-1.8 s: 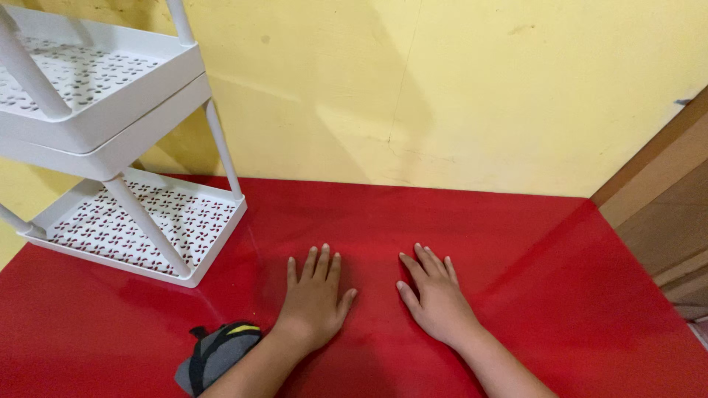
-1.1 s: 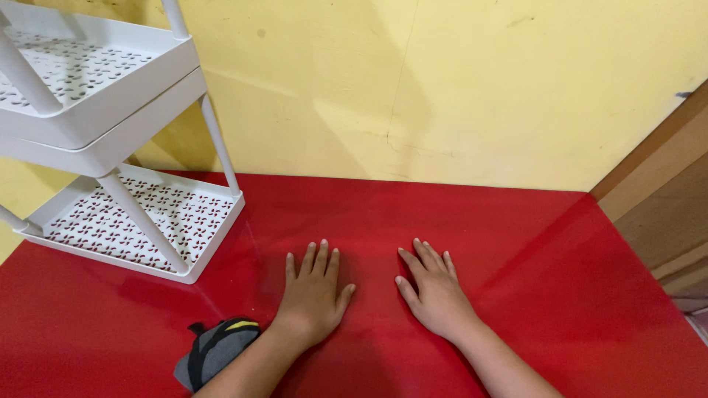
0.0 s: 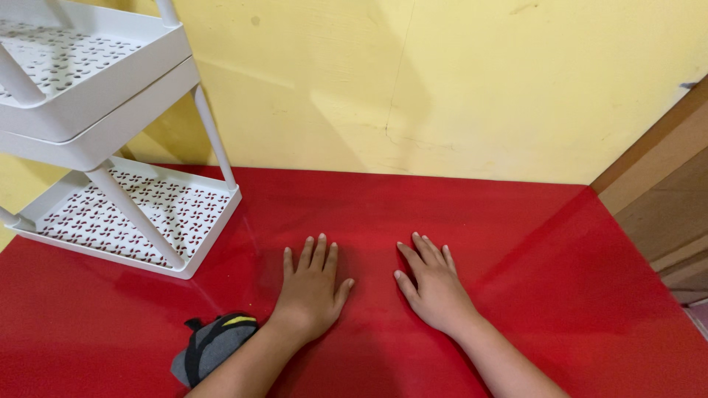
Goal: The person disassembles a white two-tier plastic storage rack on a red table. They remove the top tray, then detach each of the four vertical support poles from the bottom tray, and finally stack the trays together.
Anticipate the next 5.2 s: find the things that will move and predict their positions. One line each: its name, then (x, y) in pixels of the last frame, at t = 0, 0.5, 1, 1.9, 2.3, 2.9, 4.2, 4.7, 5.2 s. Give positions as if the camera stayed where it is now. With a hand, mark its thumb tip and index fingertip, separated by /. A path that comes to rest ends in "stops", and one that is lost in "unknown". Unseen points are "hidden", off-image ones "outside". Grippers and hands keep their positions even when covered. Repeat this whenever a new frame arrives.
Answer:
white two-tier plastic rack: (117, 177) (117, 177) (117, 177) (117, 177) (80, 168) (81, 172) (104, 178) (117, 167) (134, 165)
white rack base tray with four poles: (58, 63) (58, 63) (58, 63) (58, 63) (58, 63) (62, 57) (72, 63) (162, 43) (372, 154)
left hand: (349, 280)/(329, 243) (349, 280)/(329, 242) (348, 282)/(329, 245) (177, 209)/(118, 198) (140, 191)/(50, 174) (119, 151)/(31, 109) (211, 236)/(144, 192) (224, 238)/(171, 198) (213, 237)/(167, 197)
right hand: (398, 272)/(403, 243) (398, 273)/(403, 242) (397, 274)/(401, 245) (371, 300)/(352, 281) (355, 302)/(337, 283) (316, 300)/(293, 275) (120, 99)/(151, 67) (293, 103)/(314, 85) (493, 242)/(504, 226)

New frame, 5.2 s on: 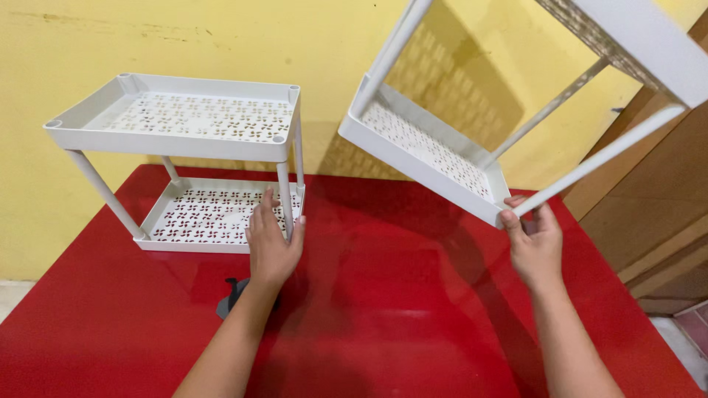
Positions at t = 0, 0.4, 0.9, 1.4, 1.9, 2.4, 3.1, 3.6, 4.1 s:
white rack base tray with four poles: (423, 151) (414, 218) (410, 227) (437, 232) (468, 233) (468, 233) (468, 233) (521, 212) (520, 190)
white perforated plastic tray: (631, 39) (474, 104) (446, 132) (482, 146) (518, 151) (518, 151) (518, 151) (582, 130) (578, 111)
gray, black and yellow sock: (233, 298) (233, 298) (233, 298) (233, 298) (233, 298) (283, 321) (296, 287) stops
left hand: (298, 219)/(267, 189) (340, 237)/(322, 206) (349, 250)/(335, 216) (382, 276)/(370, 228) (360, 282)/(357, 238) (300, 314)/(300, 279) (405, 256)/(399, 227) (473, 177)/(462, 168) (472, 183)/(477, 186)
right hand: (506, 210)/(511, 201) (487, 250)/(490, 240) (476, 262)/(480, 242) (503, 259)/(511, 243) (482, 266)/(495, 251) (489, 268)/(484, 262) (503, 268)/(502, 256) (519, 227)/(527, 203) (480, 176)/(483, 152)

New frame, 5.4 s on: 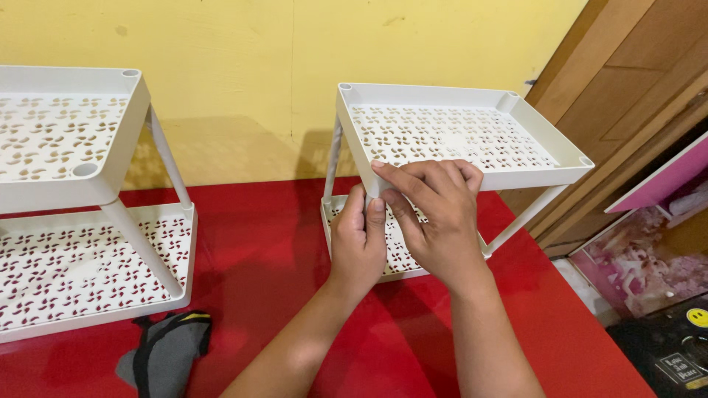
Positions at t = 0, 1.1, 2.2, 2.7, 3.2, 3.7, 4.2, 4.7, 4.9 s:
white rack base tray with four poles: (396, 238) (397, 241) (393, 250) (393, 251) (379, 247) (398, 248) (424, 248) (416, 248) (415, 248)
white perforated plastic tray: (454, 138) (459, 139) (444, 140) (438, 140) (428, 147) (442, 144) (467, 145) (453, 145) (449, 144)
left hand: (380, 198)/(383, 198) (386, 199)/(388, 194) (399, 218)/(397, 208) (398, 221)/(396, 214) (346, 170)/(333, 152) (385, 196)/(390, 201) (400, 209)/(405, 201) stops
right hand: (385, 192)/(379, 166) (387, 192)/(383, 162) (402, 204)/(407, 179) (431, 202)/(437, 192) (485, 203)/(492, 208) (519, 224)/(509, 202) (413, 209)/(406, 177) (413, 209)/(402, 175) (414, 205)/(405, 171)

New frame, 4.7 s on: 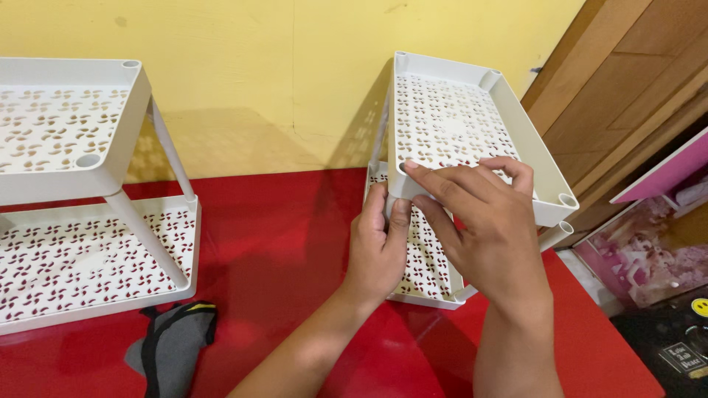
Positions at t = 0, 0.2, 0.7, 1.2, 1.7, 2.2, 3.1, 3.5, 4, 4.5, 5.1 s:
white rack base tray with four poles: (420, 243) (420, 243) (418, 239) (420, 240) (417, 240) (414, 239) (420, 235) (386, 234) (413, 235) stops
white perforated plastic tray: (461, 133) (459, 132) (463, 129) (467, 132) (470, 133) (473, 136) (479, 142) (425, 129) (452, 132) (461, 135) (462, 134)
left hand: (405, 199)/(406, 191) (409, 198)/(408, 188) (411, 201)/(413, 200) (411, 203)/(412, 200) (389, 193)/(395, 181) (364, 268)/(372, 260) (425, 303)/(424, 288) (426, 256)/(424, 248) (339, 176)/(314, 156) (371, 183)/(380, 182) (372, 186)/(379, 181)
right hand: (418, 200)/(407, 165) (420, 197)/(410, 161) (427, 193)/(420, 159) (431, 206)/(423, 176) (423, 217)/(422, 171) (397, 218)/(411, 183) (495, 255)/(500, 230) (529, 227)/(523, 196) (588, 190)/(570, 162) (452, 183)/(433, 152) (404, 190)/(382, 156)

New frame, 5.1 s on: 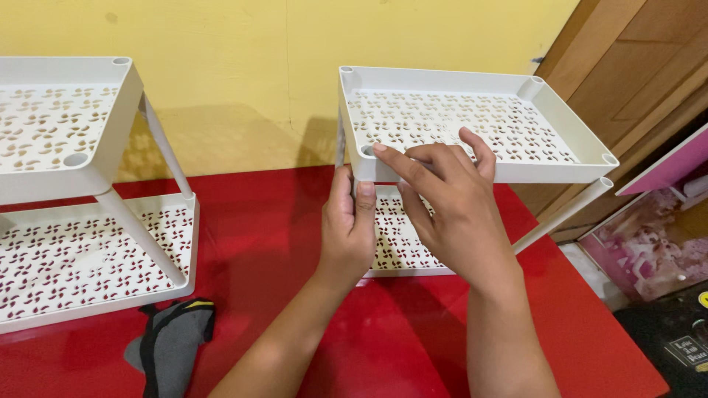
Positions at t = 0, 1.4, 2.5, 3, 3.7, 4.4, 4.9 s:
white rack base tray with four poles: (412, 234) (416, 243) (393, 253) (391, 254) (393, 257) (381, 264) (381, 264)
white perforated plastic tray: (459, 127) (471, 135) (443, 152) (433, 155) (394, 166) (365, 113) (274, 96)
left hand: (369, 182)/(377, 177) (340, 170)/(349, 170) (325, 164)/(338, 161) (324, 155)/(336, 149) (356, 169)/(345, 145) (286, 151)/(252, 117) (205, 190)/(172, 135)
right hand: (401, 186)/(378, 152) (404, 213)/(405, 171) (458, 259)/(427, 235) (461, 255)/(436, 239) (446, 227)/(432, 201) (438, 232)/(430, 224) (382, 224)/(376, 200)

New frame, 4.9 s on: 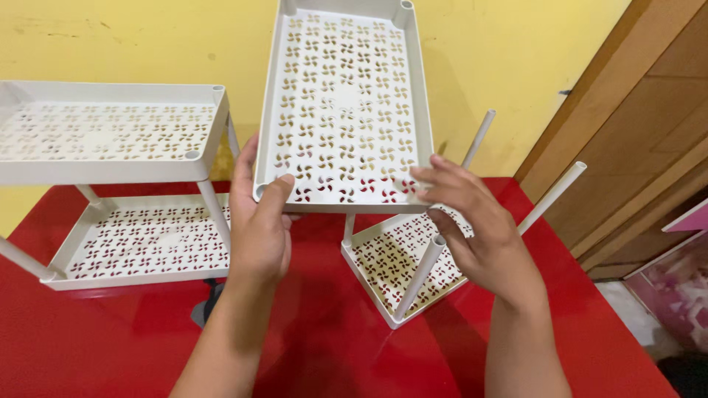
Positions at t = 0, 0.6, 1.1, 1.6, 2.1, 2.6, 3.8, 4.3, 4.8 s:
white rack base tray with four poles: (415, 260) (425, 253) (452, 239) (470, 231) (471, 235) (471, 235) (466, 253) (462, 250) (479, 251)
white perforated plastic tray: (345, 105) (277, 138) (304, 178) (322, 231) (321, 252) (327, 252) (329, 241) (320, 237) (327, 239)
left hand: (285, 176)/(262, 133) (245, 237)/(204, 188) (257, 264)/(230, 216) (274, 271)/(267, 234) (266, 268)/(269, 240) (264, 268)/(262, 246) (350, 312)/(343, 279) (361, 318)/(360, 302) (344, 313)/(353, 280)
right hand: (428, 217)/(425, 193) (431, 314)/(426, 283) (440, 294)/(453, 283) (459, 276)/(471, 263) (454, 282)/(462, 262) (444, 287)/(448, 274) (420, 301)/(426, 291) (409, 284)/(416, 278) (422, 285)/(430, 279)

